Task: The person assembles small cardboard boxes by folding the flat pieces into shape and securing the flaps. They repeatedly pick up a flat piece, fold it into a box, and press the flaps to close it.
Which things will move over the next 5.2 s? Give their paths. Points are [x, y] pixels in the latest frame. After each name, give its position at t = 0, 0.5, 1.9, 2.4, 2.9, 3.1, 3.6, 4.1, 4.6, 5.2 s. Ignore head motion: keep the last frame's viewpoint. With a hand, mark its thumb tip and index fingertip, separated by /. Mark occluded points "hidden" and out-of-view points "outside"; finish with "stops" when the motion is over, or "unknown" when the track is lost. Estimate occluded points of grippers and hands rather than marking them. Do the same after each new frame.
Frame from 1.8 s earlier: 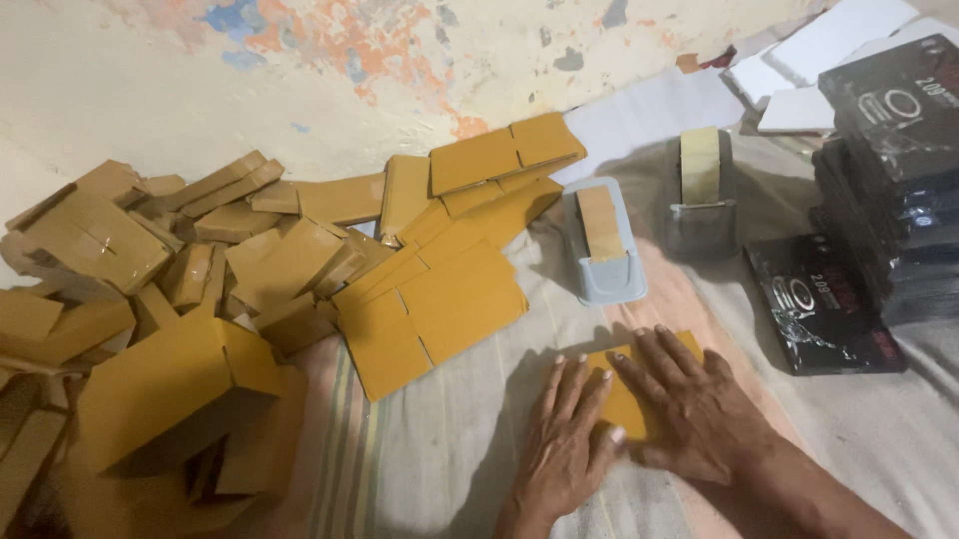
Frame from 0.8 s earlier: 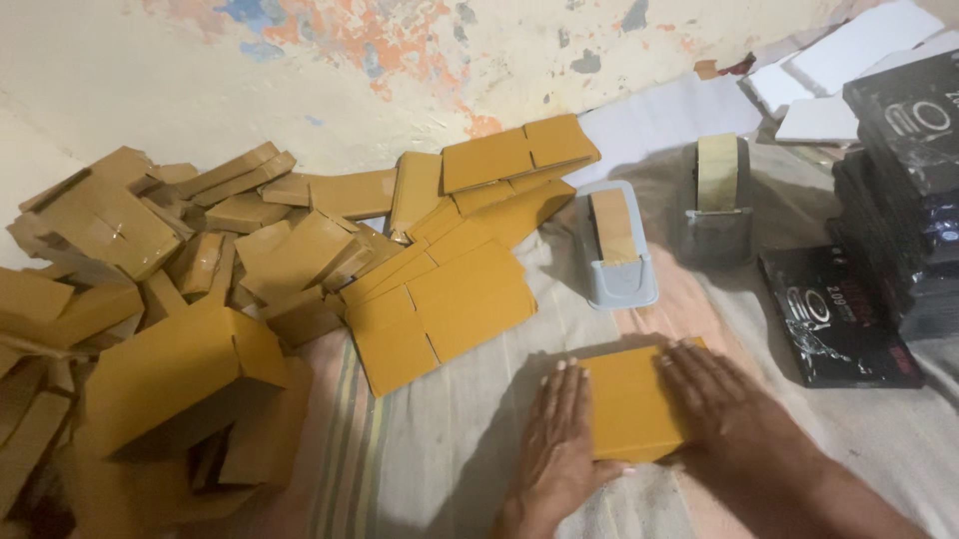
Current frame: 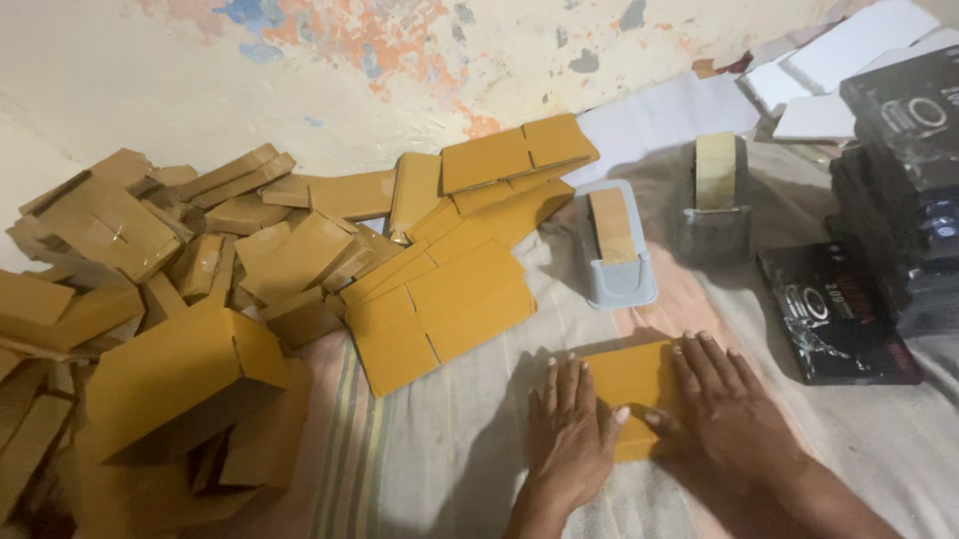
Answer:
small yellow-brown cardboard box: [632, 400] [637, 405] [630, 408] [631, 408] [629, 409] [630, 408] [629, 408] [631, 404] [634, 401] [636, 380]
left hand: [621, 406]/[580, 364] [611, 375]/[586, 351] [607, 376]/[581, 361] [592, 367]/[582, 364] [607, 375]/[575, 361] [606, 375]/[576, 361] [604, 376]/[577, 365] [585, 371]/[581, 365] [623, 490]/[610, 402] [612, 436]/[592, 362]
right hand: [644, 419]/[670, 343] [662, 384]/[666, 333] [646, 380]/[672, 351] [663, 371]/[669, 348] [647, 369]/[667, 340] [645, 374]/[666, 342] [628, 377]/[665, 346] [603, 384]/[611, 369] [644, 484]/[645, 381] [670, 431]/[671, 363]

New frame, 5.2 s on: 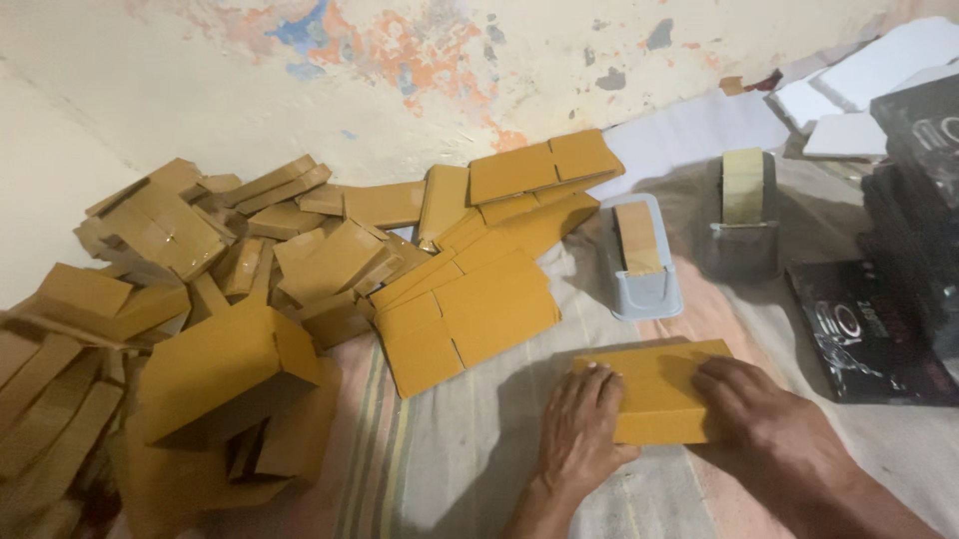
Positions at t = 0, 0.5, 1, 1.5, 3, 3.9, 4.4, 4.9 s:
small yellow-brown cardboard box: [659, 392] [695, 335] hidden hidden hidden hidden hidden hidden
small yellow-brown cardboard box: [468, 320] [468, 320] [461, 301] [463, 299] [654, 418] [619, 425] [667, 370] [672, 381]
left hand: [634, 448]/[615, 373] [538, 398]/[516, 381] [427, 336]/[464, 342] [457, 318]/[475, 329] [449, 401]/[493, 384] [515, 438]/[471, 416] [598, 440]/[569, 339] [539, 349]/[570, 324]
right hand: [693, 445]/[696, 376] [748, 375]/[764, 360] [567, 498]/[558, 467] [642, 512]/[629, 497] [835, 401]/[801, 403] [744, 318]/[670, 335] [804, 338]/[741, 323] [781, 335]/[750, 330]

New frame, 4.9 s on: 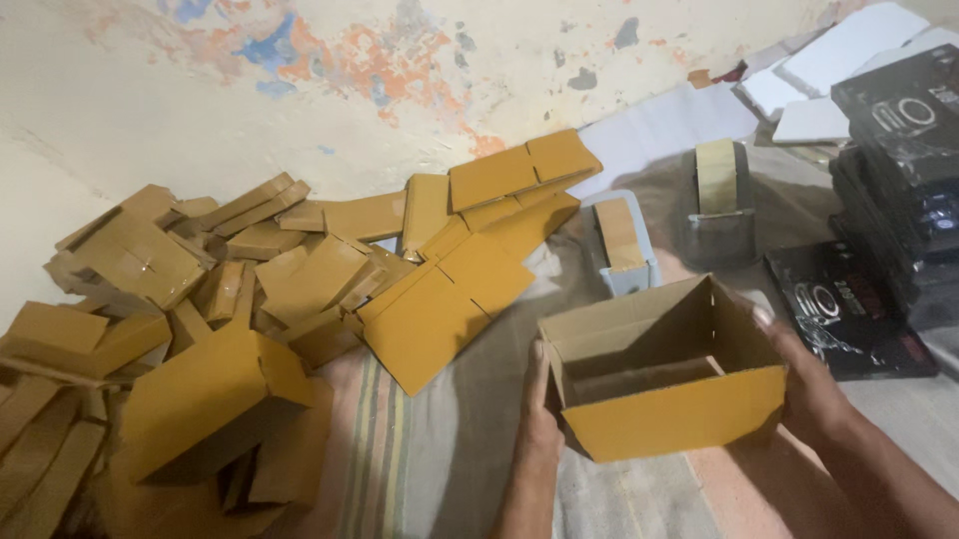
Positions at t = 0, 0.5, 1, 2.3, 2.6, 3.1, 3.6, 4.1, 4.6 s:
small yellow-brown cardboard box: [662, 374] [661, 393] [657, 396] [645, 389] [654, 384] [642, 390] stops
left hand: [530, 351]/[560, 324] [581, 369]/[576, 341] [545, 376]/[568, 344] [566, 359]/[556, 334] [530, 359]/[543, 335] [615, 359]/[583, 327] [608, 331]/[595, 337] [604, 344]/[602, 339] [609, 329]/[587, 343]
right hand: [765, 319]/[735, 316] [713, 335]/[696, 315] [733, 339]/[711, 338] [630, 372]/[658, 308] [553, 403]/[556, 343] [639, 363]/[660, 309] [637, 354]/[660, 323] [616, 351]/[623, 333] [635, 333]/[668, 330]

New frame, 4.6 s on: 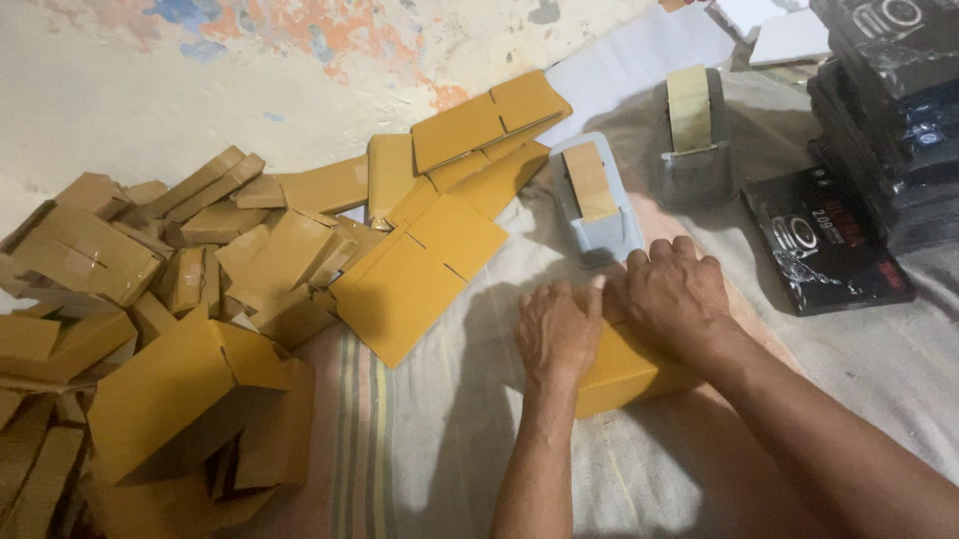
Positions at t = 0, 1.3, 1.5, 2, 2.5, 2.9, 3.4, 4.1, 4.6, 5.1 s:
left hand: [587, 282]/[567, 297] [588, 287]/[580, 299] [583, 285]/[575, 292] [568, 289]/[563, 297] [578, 295]/[569, 302] [576, 292]/[570, 293] [580, 301]/[570, 287] [578, 297]/[573, 299] [580, 298]/[575, 296] [596, 308]/[583, 271]
right hand: [613, 283]/[647, 277] [603, 295]/[630, 287] [630, 272]/[656, 272] [646, 267]/[660, 260] [638, 282]/[650, 266] [631, 289]/[640, 268] [617, 298]/[633, 277] [610, 294]/[624, 278] [599, 299]/[621, 287] [630, 380]/[641, 274]

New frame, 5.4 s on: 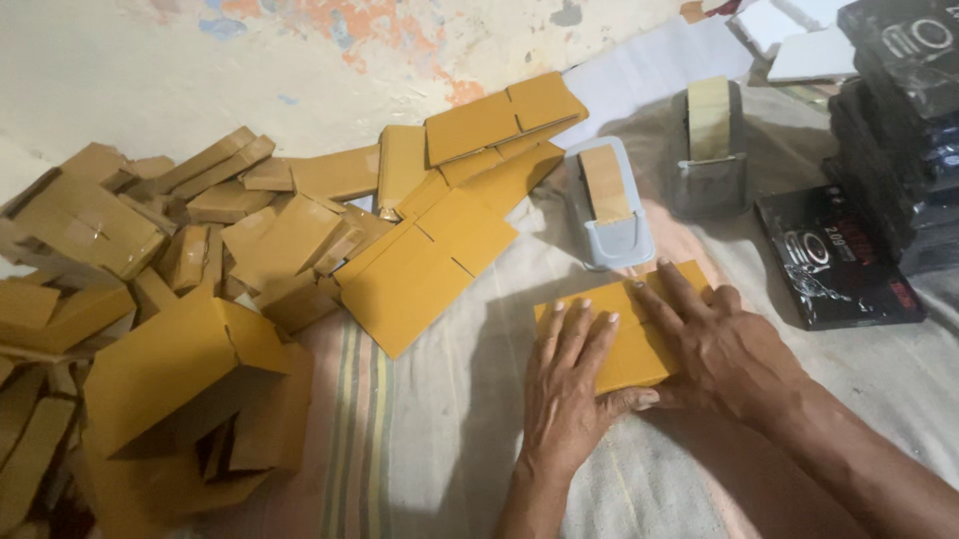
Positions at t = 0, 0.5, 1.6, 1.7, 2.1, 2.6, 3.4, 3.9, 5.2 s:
left hand: [652, 401]/[603, 317] [623, 408]/[586, 327] [602, 392]/[580, 334] [600, 392]/[579, 335] [626, 394]/[596, 325] [628, 385]/[598, 323] [632, 387]/[596, 332] [640, 377]/[592, 321] [625, 300]/[596, 271]
right hand: [650, 405]/[650, 286] [667, 367]/[636, 295] [623, 389]/[614, 307] [654, 381]/[647, 303] [622, 399]/[609, 323] [644, 392]/[629, 320] [565, 346]/[579, 289] [640, 279]/[658, 265] [662, 304]/[676, 257]

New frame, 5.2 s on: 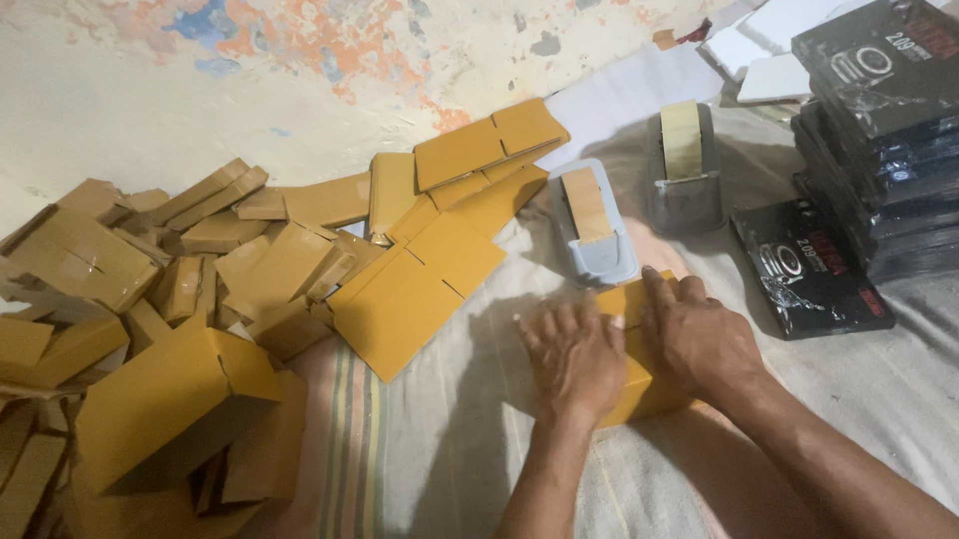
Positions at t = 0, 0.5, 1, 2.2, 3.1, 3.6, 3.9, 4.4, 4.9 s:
left hand: [612, 316]/[583, 288] [589, 298]/[573, 302] [566, 307]/[556, 317] [569, 306]/[558, 317] [618, 371]/[588, 313] [608, 404]/[565, 335] [624, 390]/[594, 327] [608, 387]/[582, 337] [581, 412]/[550, 341]
right hand: [649, 319]/[660, 272] [653, 317]/[658, 270] [576, 318]/[599, 310] [582, 310]/[604, 278] [611, 331]/[628, 282] [632, 391]/[641, 305] [624, 378]/[615, 322] [624, 397]/[611, 330] [679, 384]/[660, 310]

